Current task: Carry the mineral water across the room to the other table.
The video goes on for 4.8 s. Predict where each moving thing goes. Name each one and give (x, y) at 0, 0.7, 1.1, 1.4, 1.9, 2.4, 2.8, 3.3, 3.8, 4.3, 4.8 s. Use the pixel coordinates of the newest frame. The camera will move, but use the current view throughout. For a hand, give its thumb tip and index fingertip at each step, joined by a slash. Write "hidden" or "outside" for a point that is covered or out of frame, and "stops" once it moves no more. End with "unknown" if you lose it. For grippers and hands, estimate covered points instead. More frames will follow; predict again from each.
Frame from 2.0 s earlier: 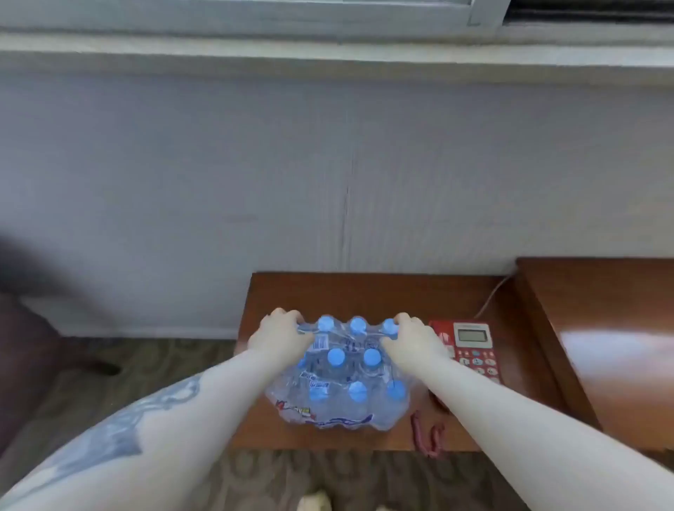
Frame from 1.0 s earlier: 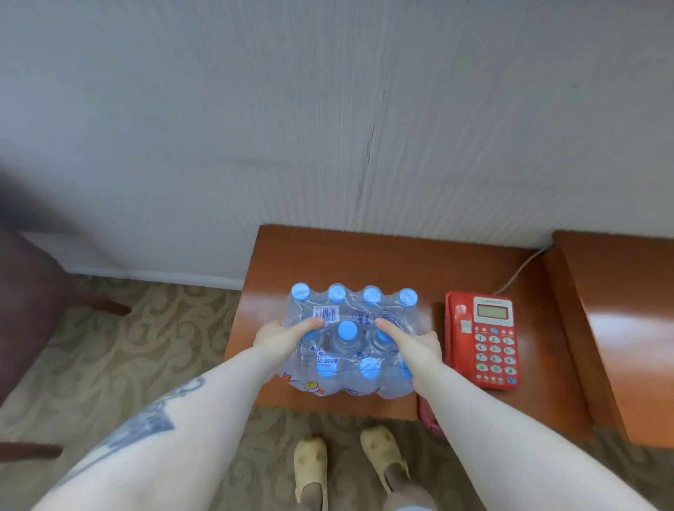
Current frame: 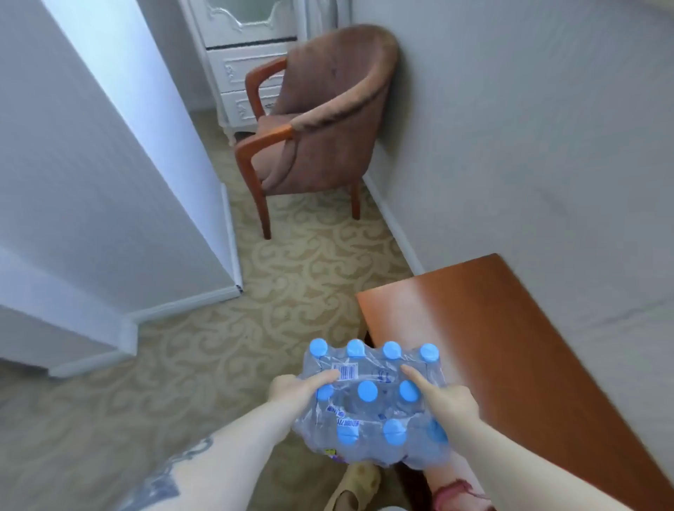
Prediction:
shrink-wrapped pack of water bottles: (371, 405) outside outside outside outside outside outside outside outside outside outside
left hand: (340, 376)/(323, 391) outside outside outside outside outside outside outside outside outside outside
right hand: (398, 368)/(423, 406) outside outside outside outside outside outside outside outside outside outside

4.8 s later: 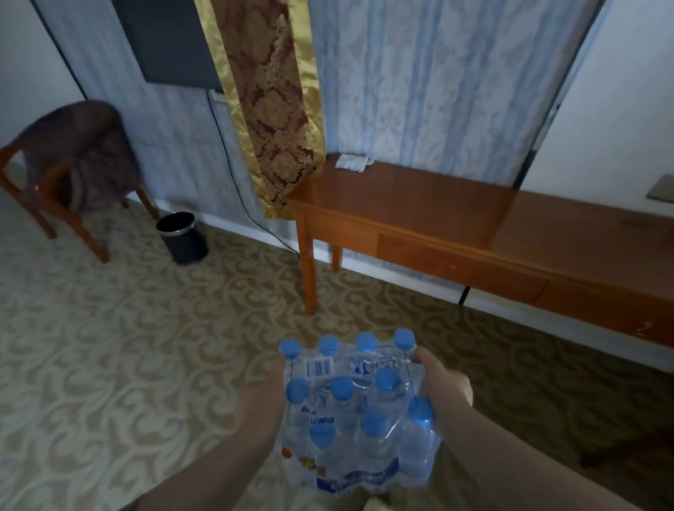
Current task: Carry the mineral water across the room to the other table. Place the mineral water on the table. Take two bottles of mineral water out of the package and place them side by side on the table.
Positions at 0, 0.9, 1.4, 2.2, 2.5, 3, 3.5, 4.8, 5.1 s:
shrink-wrapped pack of water bottles: (356, 413) (353, 167) (375, 133) (383, 146) (381, 148) (382, 139) stops
water bottle with blue cap: hidden hidden hidden hidden hidden (399, 134) (399, 141) (394, 103) (395, 93)
left hand: (278, 352)/(287, 389) (319, 128)/(321, 155) (349, 106)/(348, 128) (363, 124)/(362, 140) (361, 124)/(358, 144) (393, 126)/(385, 127) (389, 137)/(385, 127) (390, 136)/(390, 130) (389, 140)/(391, 133)
right hand: (408, 355)/(410, 373) (392, 147)/(394, 163) (408, 121)/(410, 132) (413, 132)/(413, 147) (413, 134)/(414, 151) (392, 135)/(400, 128) (392, 140)/(398, 132) (387, 98)/(395, 90) (391, 83)/(398, 77)

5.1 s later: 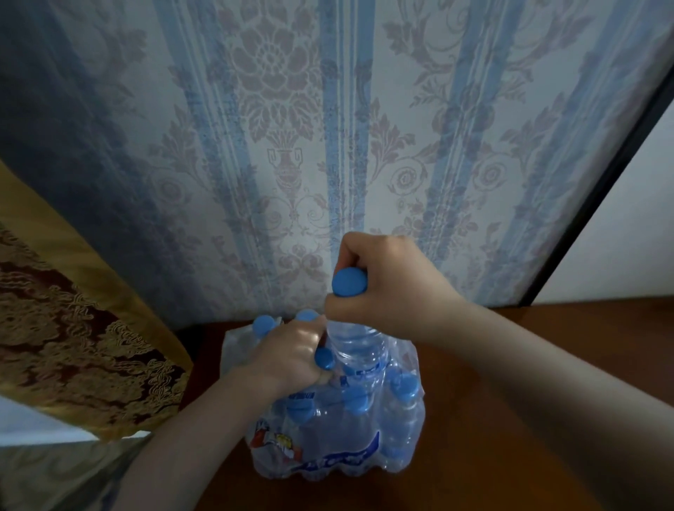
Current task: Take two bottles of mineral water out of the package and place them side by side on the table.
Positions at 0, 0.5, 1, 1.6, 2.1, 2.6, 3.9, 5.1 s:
water bottle with blue cap: (357, 339) (367, 315) (400, 289) (420, 296) (523, 276) (561, 306) (535, 280) (519, 281)
water bottle with blue cap: (324, 363) (324, 365) (319, 362) (347, 316) (420, 261) (479, 303) (495, 279) (498, 278)
left hand: (346, 378)/(335, 339) (344, 381)/(318, 358) (338, 348)/(307, 350) (368, 250)/(315, 265) (454, 163)/(387, 186) (508, 249)/(463, 255) (505, 247)/(479, 255) (517, 265)/(486, 258)
right hand: (328, 301)/(346, 282) (351, 266)/(369, 254) (401, 218)/(419, 218) (400, 225)/(426, 222) (498, 203)/(525, 200) (552, 255)/(575, 252) (521, 252)/(531, 246) (515, 278)/(518, 252)

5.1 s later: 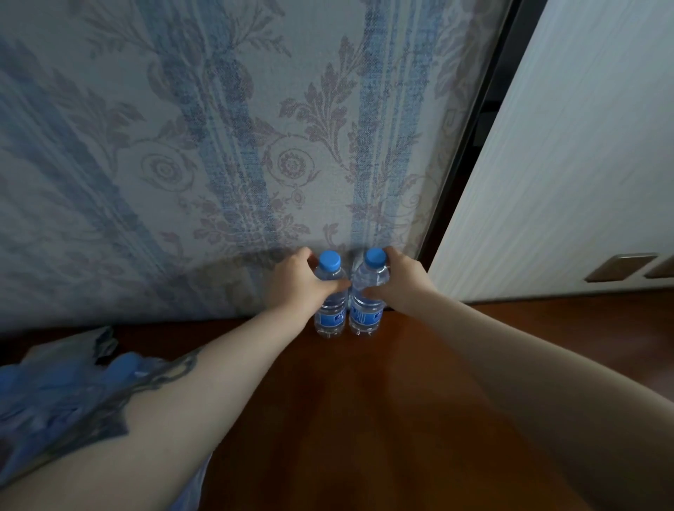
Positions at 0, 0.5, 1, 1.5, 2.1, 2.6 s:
left hand: (355, 280)/(321, 269) (344, 281)/(322, 262) (344, 280)/(324, 273) (338, 282)/(324, 263) (335, 286)/(326, 262) (343, 283)/(326, 268)

